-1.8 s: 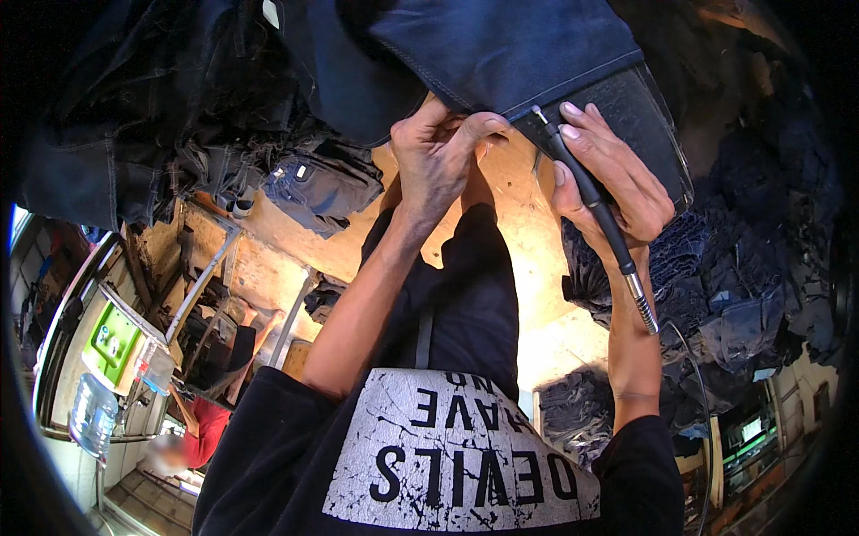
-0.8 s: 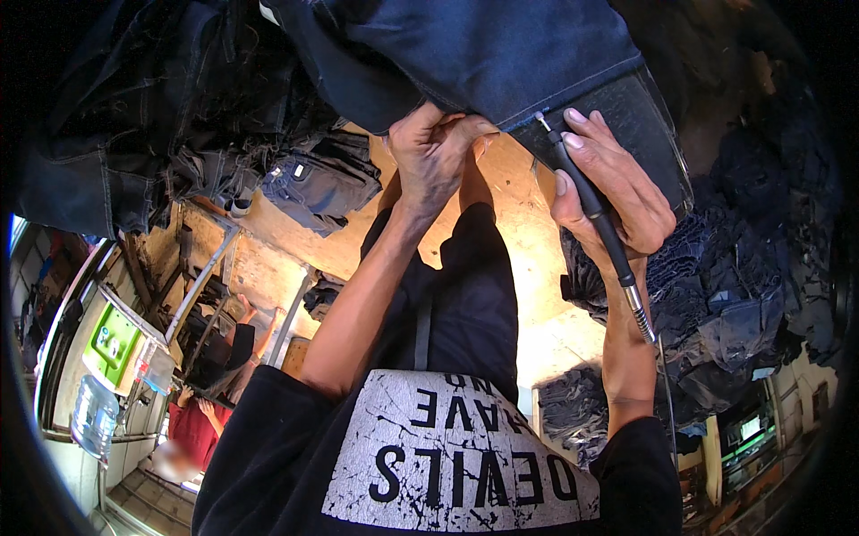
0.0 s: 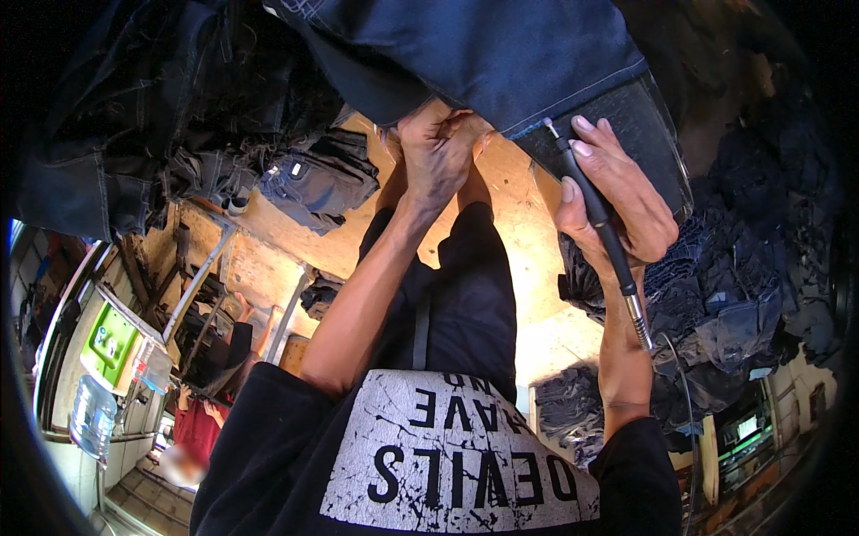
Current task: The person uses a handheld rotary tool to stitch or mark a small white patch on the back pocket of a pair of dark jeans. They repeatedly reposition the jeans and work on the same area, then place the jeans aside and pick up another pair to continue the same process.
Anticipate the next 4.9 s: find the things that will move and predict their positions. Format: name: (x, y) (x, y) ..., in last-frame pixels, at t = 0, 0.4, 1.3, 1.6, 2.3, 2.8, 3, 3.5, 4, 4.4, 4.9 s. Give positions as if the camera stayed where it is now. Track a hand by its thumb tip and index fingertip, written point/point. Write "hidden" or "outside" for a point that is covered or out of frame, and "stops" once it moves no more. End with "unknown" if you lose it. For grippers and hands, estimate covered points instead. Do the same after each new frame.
black corded rotary tool: (600, 221) (605, 219) (617, 217) (622, 214) (624, 212) (630, 208) (632, 207) (654, 118) (696, 254) (706, 266) (640, 169)
dark denim shorts: (470, 54) (474, 51) (474, 47) (474, 45) (481, 46) (486, 49) (488, 47) outside (593, 131) (649, 183) outside
left hand: (486, 117)/(482, 100) (485, 116)/(483, 95) (479, 105)/(482, 99) (487, 105)/(486, 108) (498, 104)/(492, 104) (498, 97)/(495, 109) (502, 101)/(501, 105) (318, 168)/(290, 120) (446, 59)/outside (585, 153)/(569, 114) unknown
right hand: (564, 176)/(577, 140) (574, 172)/(583, 139) (590, 165)/(603, 131) (598, 162)/(609, 127) (603, 162)/(612, 129) (609, 159)/(621, 124) (613, 159)/(627, 124) (612, 56)/(653, 40) (684, 195)/(705, 194) (716, 211)/(725, 218) (584, 101)/(603, 75)

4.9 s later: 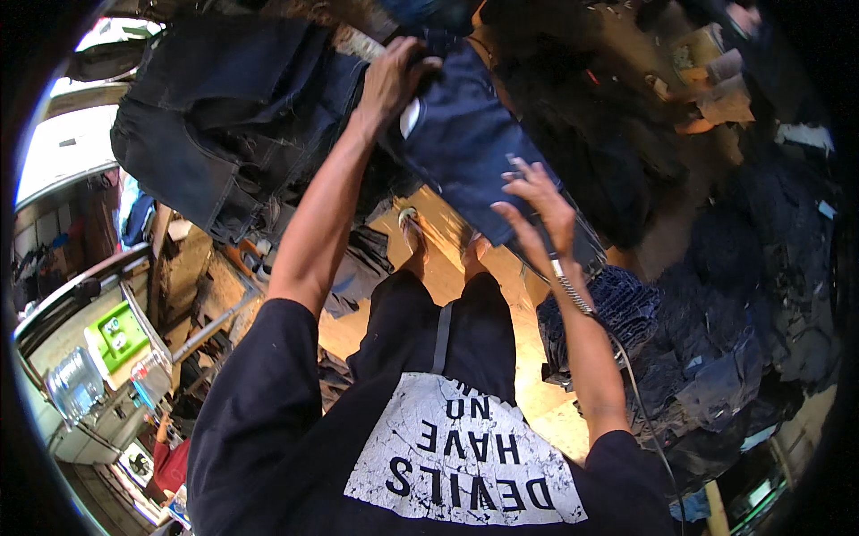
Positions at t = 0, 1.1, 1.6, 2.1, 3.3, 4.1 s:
black corded rotary tool: (541, 228) (460, 178) (455, 176) (459, 172) (462, 159) (464, 151)
dark denim shorts: (463, 134) (441, 115) (441, 112) (443, 110) (439, 106) (435, 102)
left hand: (440, 64)/(425, 50) (421, 156)/(386, 121) stops
right hand: (510, 199)/(516, 184) (430, 162)/(428, 145) (429, 163)/(427, 143) (432, 158)/(430, 137) (440, 148)/(439, 130) (437, 144)/(444, 125)

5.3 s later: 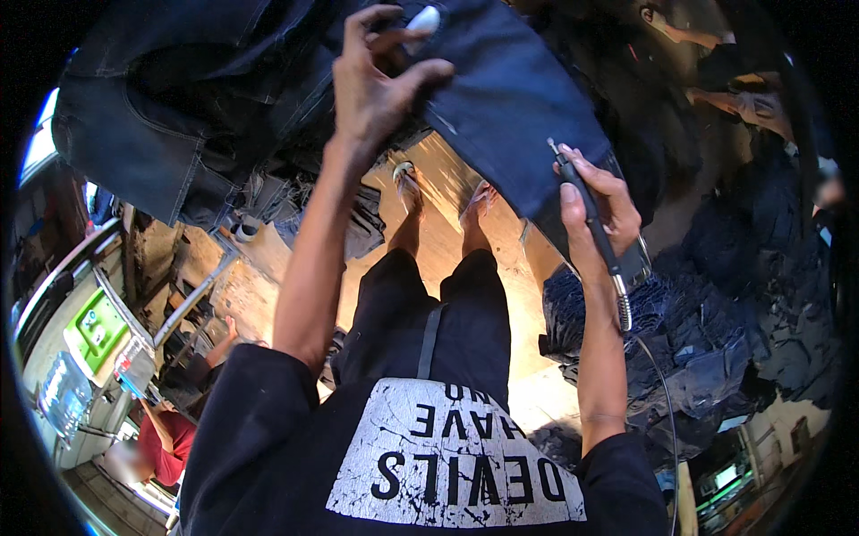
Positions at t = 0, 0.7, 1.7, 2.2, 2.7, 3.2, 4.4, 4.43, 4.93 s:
black corded rotary tool: (593, 221) (604, 257) (580, 263) (583, 262) (603, 254) (583, 264) (593, 258) stops
dark denim shorts: (497, 94) (512, 123) (514, 141) stops
left hand: (451, 69)/(401, 16) (552, 205)/(500, 156) (524, 213)/(496, 206) (520, 213)/(504, 195) (510, 212)/(502, 196) (510, 207)/(502, 188) (502, 201)/(505, 193) (501, 200)/(505, 195) (504, 205)/(493, 201)
right hand: (562, 177)/(571, 154) (579, 222)/(587, 206) (552, 235)/(555, 217) (557, 231)/(564, 214) (577, 224)/(586, 202) (554, 237)/(558, 218) (567, 230)/(575, 210) (567, 230)/(575, 209) (571, 229)/(581, 207)

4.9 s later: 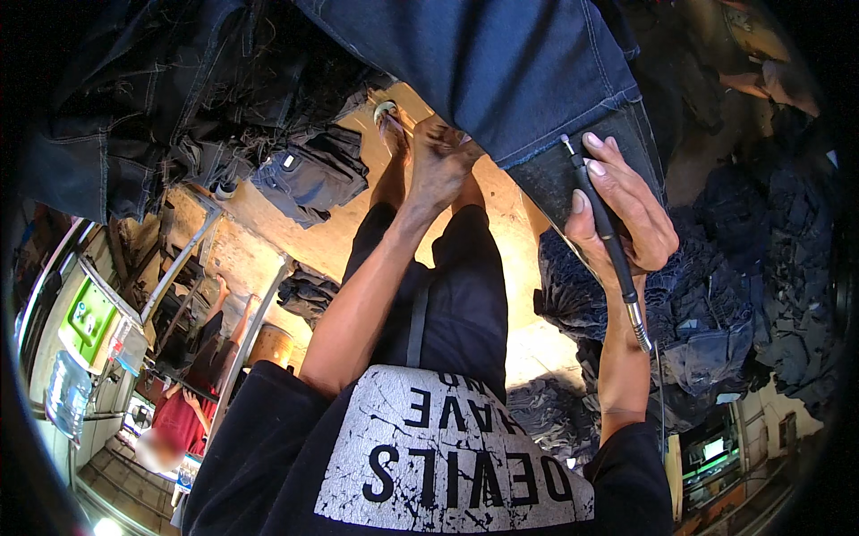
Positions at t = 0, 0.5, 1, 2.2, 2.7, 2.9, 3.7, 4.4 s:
black corded rotary tool: (607, 234) (613, 230) (617, 226) (640, 153) (639, 316) (632, 360) (446, 334) (468, 381)
dark denim shorts: (497, 67) (497, 66) (500, 67) (505, 29) (637, 263) (629, 299) (267, 262) (275, 217)
left hand: (484, 149)/(468, 144) (474, 147)/(453, 132) (476, 146)/(453, 123) outside (609, 122)/(600, 32) (635, 212)/(648, 164) (329, 271)/(327, 263) (292, 248)/(285, 229)
right hand: (571, 189)/(588, 161) (581, 184)/(595, 159) (591, 178)/(607, 154) (633, 91)/(650, 80) (674, 296)/(681, 299) (656, 339)/(664, 342) (423, 310)/(429, 305) (453, 345)/(461, 341)

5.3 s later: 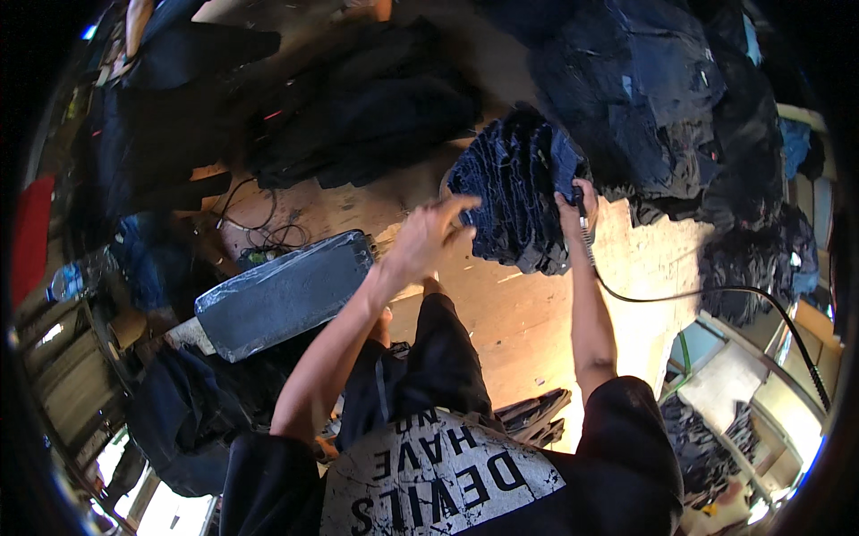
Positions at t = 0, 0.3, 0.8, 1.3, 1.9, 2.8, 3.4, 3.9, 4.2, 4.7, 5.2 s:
black corded rotary tool: (582, 217) (549, 263) (500, 270) (275, 355) (302, 286) (284, 326) (282, 326) stops
dark denim shorts with white Dior patch: (564, 161) (539, 165) (498, 193) (267, 311) (264, 306) (249, 302) stops
left hand: (474, 238)/(474, 201) (509, 201)/(503, 145) (421, 189)/(458, 161) (207, 323)/(201, 290) (265, 313)/(238, 300) (258, 322)/(232, 309) (255, 320)/(230, 310) stops
right hand: (558, 191)/(575, 180) (522, 219)/(552, 213) (484, 236)/(495, 216) (250, 345)/(243, 335) (269, 278)/(269, 267) (272, 325)/(256, 318) (271, 320)/(255, 317) stops

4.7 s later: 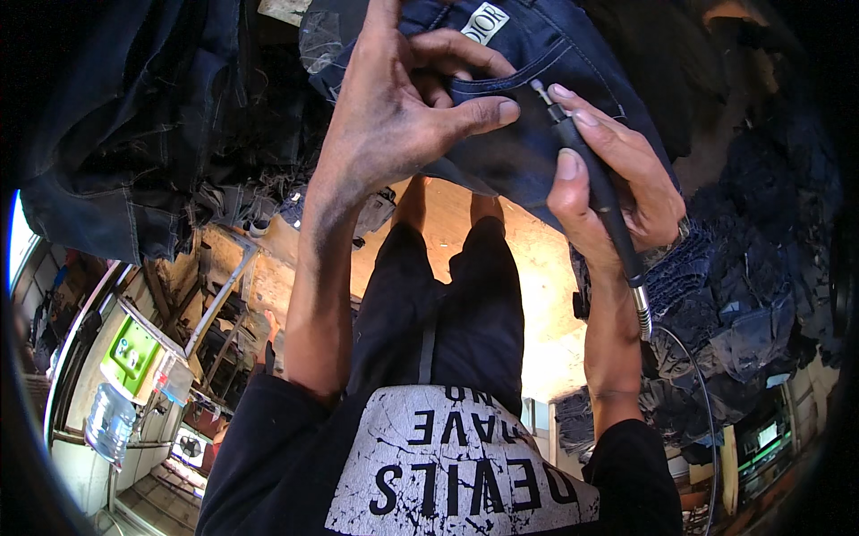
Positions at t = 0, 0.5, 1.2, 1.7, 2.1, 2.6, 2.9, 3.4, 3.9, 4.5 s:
black corded rotary tool: (604, 201) (591, 196) (599, 196) (606, 193) (611, 188) (616, 184) (619, 182) (621, 191) (605, 166) (652, 117)
dark denim shorts with white Dior patch: (564, 70) (558, 70) (565, 75) (546, 114) (542, 114) (538, 115) (539, 113) (541, 111) (402, 9) (405, 35)
left hand: (522, 108)/(455, 5) (524, 100)/outside (519, 104)/(452, 1) (513, 104)/(457, 8) (515, 104)/(464, 7) (514, 109)/(477, 14) (510, 111)/(478, 15) (531, 118)/(487, 19) outside (469, 131)/(436, 112)
right hand: (558, 150)/(580, 108) (551, 148)/(561, 108) (562, 146)/(575, 107) (564, 141)/(586, 102) (569, 135)/(586, 98) (577, 126)/(595, 92) (579, 120)/(599, 86) (581, 134)/(599, 98) (533, 98)/(586, 69) (581, 47)/(613, 21)

